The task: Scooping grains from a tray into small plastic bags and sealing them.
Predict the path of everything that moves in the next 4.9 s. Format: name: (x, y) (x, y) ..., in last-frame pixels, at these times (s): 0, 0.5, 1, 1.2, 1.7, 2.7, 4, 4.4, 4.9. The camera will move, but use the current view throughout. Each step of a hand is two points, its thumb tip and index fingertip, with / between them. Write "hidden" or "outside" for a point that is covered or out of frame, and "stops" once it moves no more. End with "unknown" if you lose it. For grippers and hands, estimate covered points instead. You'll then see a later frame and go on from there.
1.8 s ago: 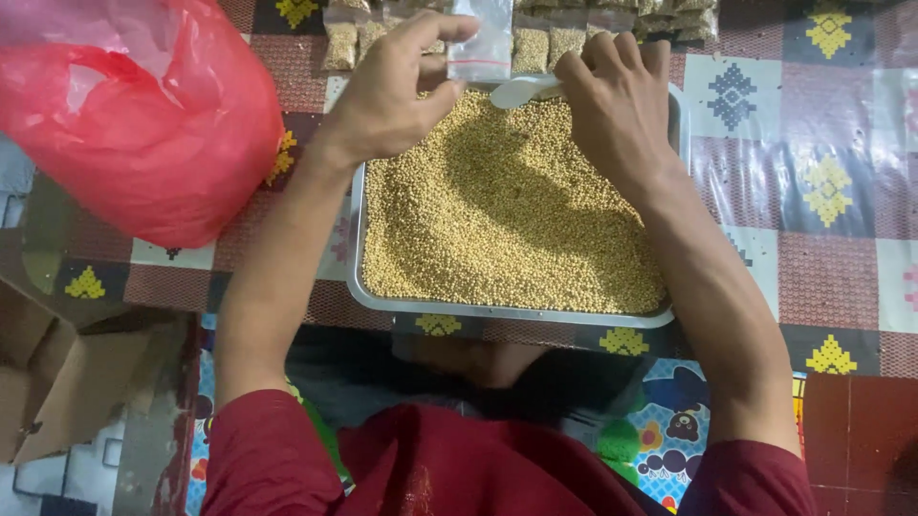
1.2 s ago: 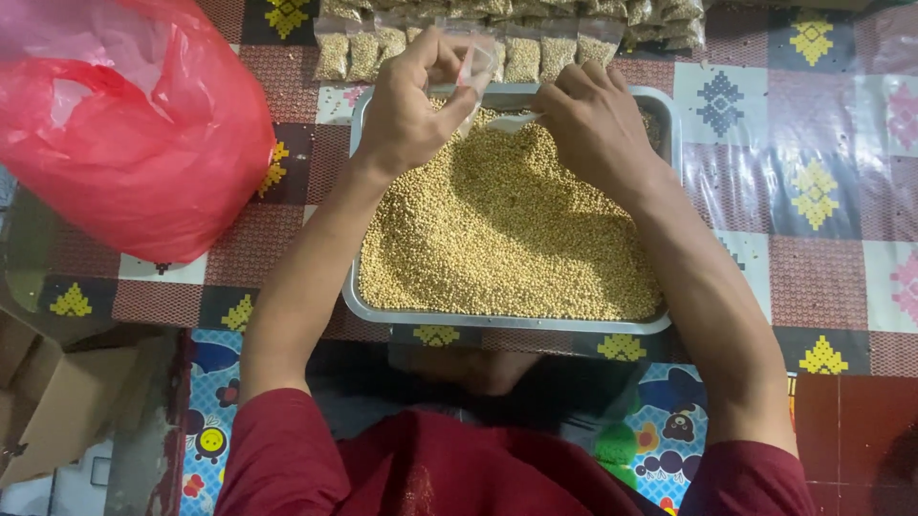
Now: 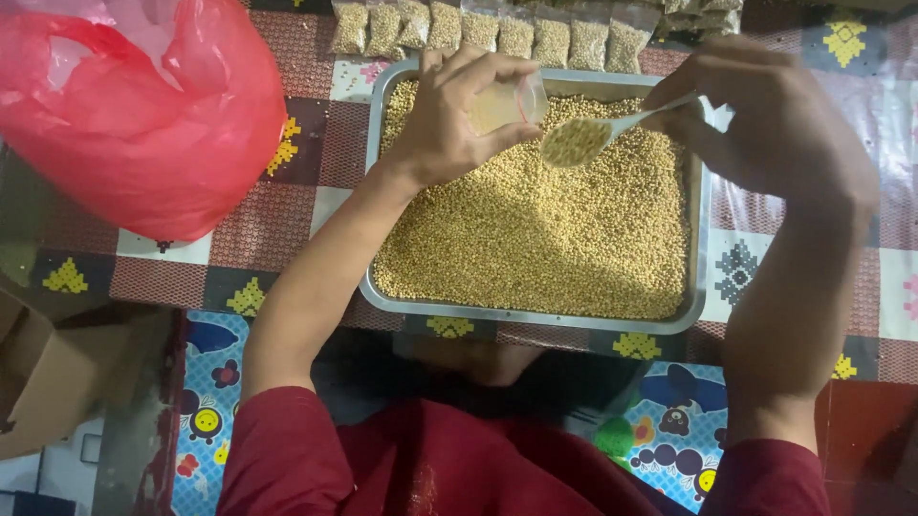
white plastic spoon: (608, 129) (599, 108) (569, 114) (569, 114) (594, 104) (658, 123) (608, 109) (581, 113) (597, 84)
small clear zip bag: (508, 105) (512, 125) (519, 126) (514, 127) (509, 125) (502, 104) (516, 114) (514, 128) (515, 114)
left hand: (544, 136)/(535, 73) (552, 160)/(545, 90) (544, 151)/(543, 93) (542, 140)/(539, 98) (545, 133)/(536, 113) (538, 112)/(529, 74) (540, 128)/(540, 83) (548, 154)/(544, 107) (537, 135)/(535, 89)
right hand: (659, 118)/(658, 104) (645, 90)/(648, 85) (603, 95)/(594, 91) (608, 93)/(607, 84) (652, 85)/(647, 78) (714, 100)/(710, 99) (662, 99)/(655, 81) (627, 91)/(625, 88) (642, 43)/(641, 69)

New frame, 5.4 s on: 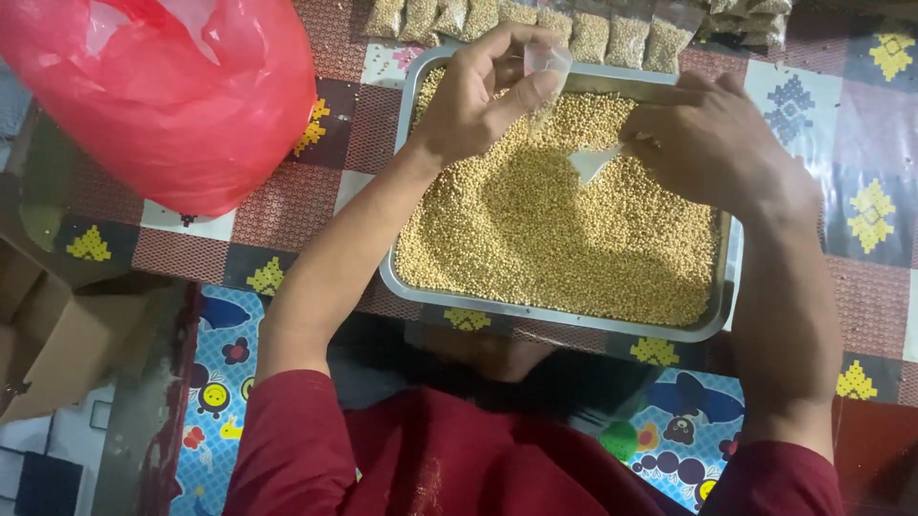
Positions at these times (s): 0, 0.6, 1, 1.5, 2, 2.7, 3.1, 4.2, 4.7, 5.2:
white plastic spoon: (602, 158) (653, 78) (621, 74) (574, 208) stops
small clear zip bag: (542, 80) (544, 97) (536, 100) (546, 88) (565, 105) (562, 99) (558, 98) (570, 103) (563, 122) (560, 119)
left hand: (555, 87)/(563, 52) (571, 112)/(568, 73) (573, 118)/(565, 75) (559, 103)/(580, 67) (570, 142)/(576, 103) (567, 117)/(564, 106) (570, 115)/(563, 107) (577, 130)/(595, 97) (569, 113)/(574, 117) (565, 109)/(568, 115)
right hand: (633, 133)/(633, 136) (707, 86)/(713, 52) (661, 30)/(668, 54) (611, 202)/(606, 180) (588, 106)/(598, 103) (561, 128)/(585, 95) (554, 131)/(568, 98) (591, 101)/(602, 95) stops

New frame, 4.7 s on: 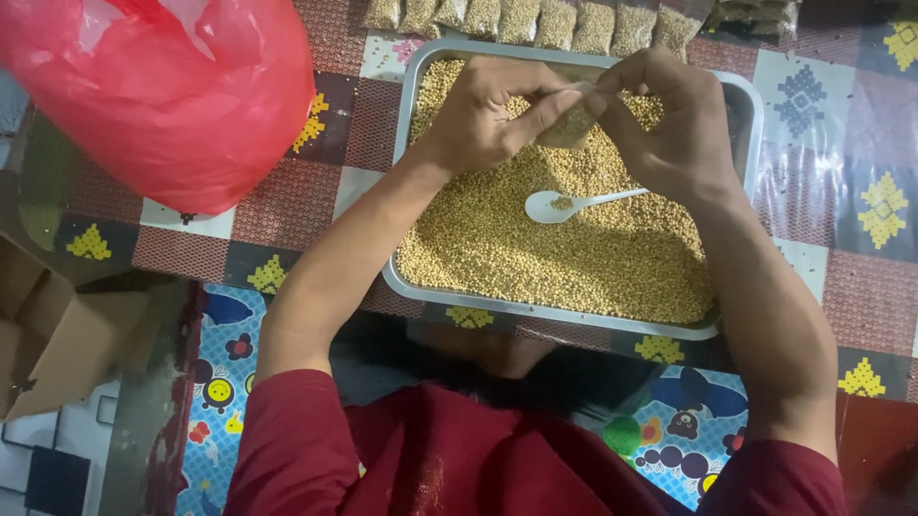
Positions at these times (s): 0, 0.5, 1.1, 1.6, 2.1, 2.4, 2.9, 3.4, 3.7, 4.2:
small clear zip bag: (568, 118) (565, 115) (567, 105) (744, 15) (705, 48) stops
left hand: (574, 109)/(579, 113) (570, 105)/(573, 111) (567, 94)/(580, 86) (537, 70)/(520, 94) unknown
right hand: (592, 100)/(608, 97) (592, 99)/(607, 96) (592, 96)/(606, 94) outside (775, 11)/(771, 5) (715, 48)/(727, 62) (726, 34)/(725, 45) (710, 38)/(711, 38) (627, 73)/(640, 48) (640, 145)/(632, 120)

